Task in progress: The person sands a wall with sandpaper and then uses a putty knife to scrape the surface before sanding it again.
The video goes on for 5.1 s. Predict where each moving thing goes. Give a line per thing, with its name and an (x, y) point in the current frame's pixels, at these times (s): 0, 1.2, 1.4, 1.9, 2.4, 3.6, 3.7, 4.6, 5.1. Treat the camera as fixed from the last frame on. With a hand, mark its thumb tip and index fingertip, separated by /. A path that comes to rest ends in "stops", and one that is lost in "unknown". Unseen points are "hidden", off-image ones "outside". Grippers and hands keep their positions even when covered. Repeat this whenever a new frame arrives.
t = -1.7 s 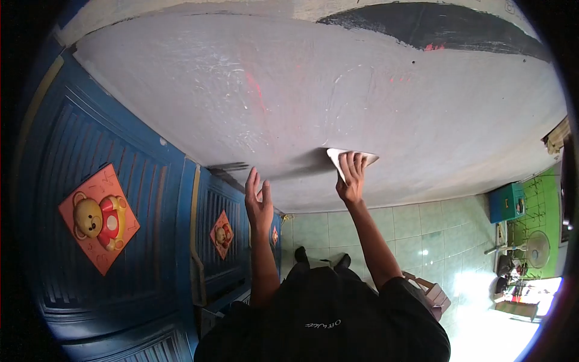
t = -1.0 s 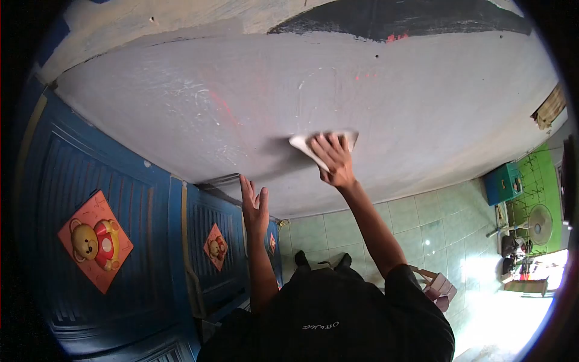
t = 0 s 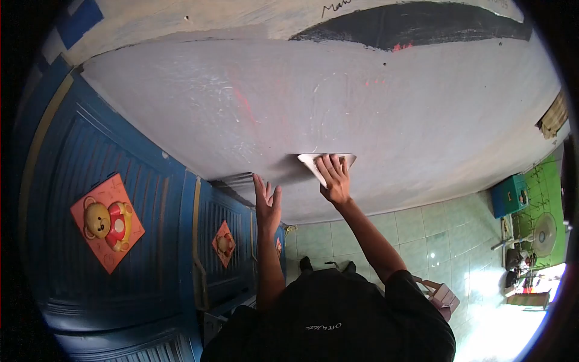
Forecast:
folded sandpaper sheet: (325, 165) (309, 126) (302, 105) (318, 86) (310, 68) (300, 87) (313, 88) (293, 65) (297, 72)
right hand: (322, 172)/(318, 155) (307, 139)/(305, 112) (300, 126)/(297, 93) (310, 112)/(305, 73) (304, 102)/(301, 59) (311, 119)/(291, 89) (313, 116)/(294, 87) (295, 104)/(279, 65) (297, 107)/(284, 71)

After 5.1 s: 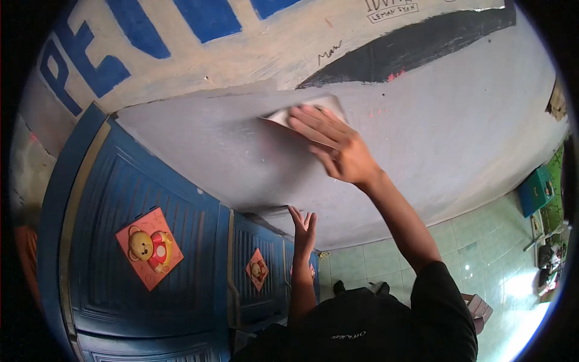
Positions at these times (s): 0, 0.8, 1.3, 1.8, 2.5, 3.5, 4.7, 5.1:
folded sandpaper sheet: (306, 117) (283, 98) (306, 220) (311, 234) (277, 209) (266, 212) (277, 218) (264, 214)
left hand: (313, 212)/(287, 205) (314, 212)/(287, 205) (303, 226)/(293, 213) (313, 238)/(312, 235) (291, 203)/(278, 202) (283, 205)/(273, 200) (289, 211)/(282, 206) (280, 208)/(271, 202)
right hand: (310, 147)/(294, 118) (287, 136)/(263, 107) (318, 228)/(313, 221) (318, 234)/(329, 211) (407, 162)/(432, 150) (404, 159)/(431, 147) (410, 160)/(430, 147) (411, 163)/(427, 151)

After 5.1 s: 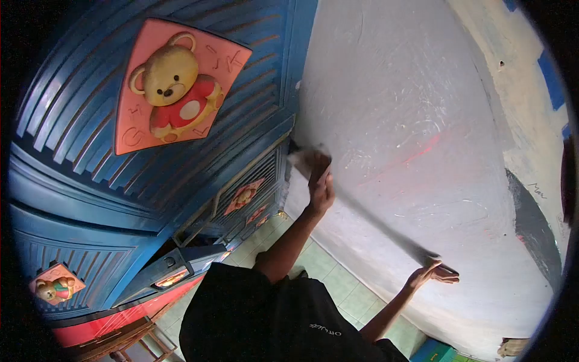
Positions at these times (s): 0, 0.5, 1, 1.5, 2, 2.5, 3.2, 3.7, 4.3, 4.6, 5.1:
folded sandpaper sheet: (310, 164) (310, 163) (315, 162) (322, 139) (329, 131) (348, 131) (358, 99) (335, 76) (336, 113) (337, 47) (331, 53)
left hand: (329, 175)/(329, 163) (331, 173)/(330, 159) (334, 171)/(336, 159) (342, 156)/(341, 140) (370, 162)/(347, 126) (385, 172)/(368, 124) (375, 123)/(376, 106) (354, 95)/(343, 77) (352, 126)/(346, 100) (351, 73)/(348, 60) (342, 83)/(340, 64)

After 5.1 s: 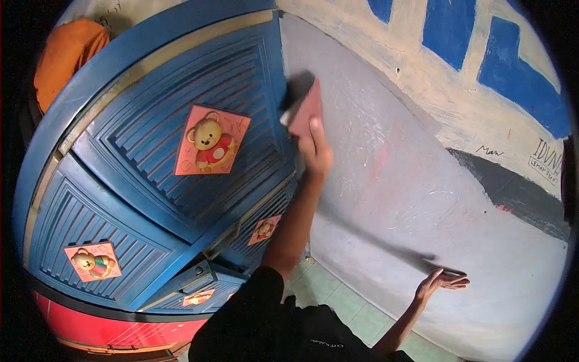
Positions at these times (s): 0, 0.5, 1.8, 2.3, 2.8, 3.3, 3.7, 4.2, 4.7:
folded sandpaper sheet: (303, 110) (308, 108) (326, 116) (337, 110) (346, 105) (352, 102) (363, 116) (371, 132) (364, 151)
left hand: (313, 129)/(313, 116) (320, 121)/(318, 113) (346, 123)/(346, 106) (362, 113)/(358, 88) (378, 111)/(370, 80) (387, 106)/(372, 77) (391, 113)/(374, 85) (396, 127)/(381, 106) (392, 152)/(384, 127)
right hand: (440, 268)/(447, 267) (439, 269)/(440, 266) (439, 268)/(436, 270) (441, 268)/(442, 270) (440, 268)/(452, 267) (440, 267)/(453, 266) (440, 267)/(462, 268) (434, 266)/(444, 261) (428, 256)/(464, 274)

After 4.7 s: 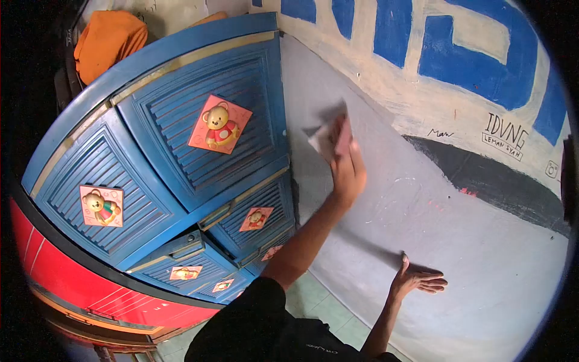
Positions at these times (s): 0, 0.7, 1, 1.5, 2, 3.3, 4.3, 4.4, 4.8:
folded sandpaper sheet: (332, 137) (312, 104) (312, 117) (305, 96) (325, 116) (326, 92) (347, 107) (344, 105) (363, 129)
left hand: (354, 137)/(350, 120) (333, 113)/(332, 90) (332, 126)/(332, 105) (322, 92)/(321, 89) (349, 118)/(338, 96) (351, 89)/(341, 76) (372, 111)/(363, 102) (367, 103)/(358, 97) (388, 131)/(378, 120)

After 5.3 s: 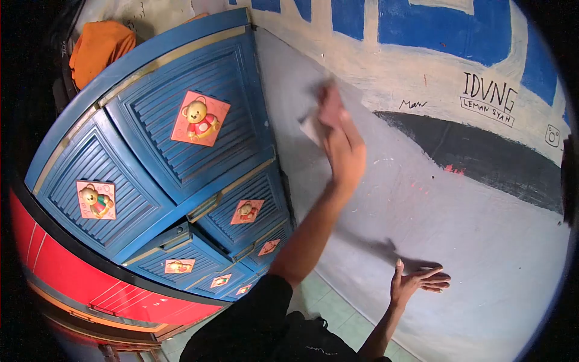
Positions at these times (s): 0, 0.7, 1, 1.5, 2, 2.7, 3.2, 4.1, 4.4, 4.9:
folded sandpaper sheet: (324, 110) (326, 140) (339, 180) (338, 191) (338, 191) (331, 154) (331, 164) (328, 197) (330, 156) (332, 150)
left hand: (350, 114)/(343, 107) (348, 148)/(340, 130) (360, 188)/(354, 166) (359, 199)/(350, 177) (353, 196)/(351, 176) (344, 164)/(346, 154) (338, 172)/(337, 158) (334, 193)/(334, 180) (338, 170)/(333, 160) (336, 164)/(334, 151)

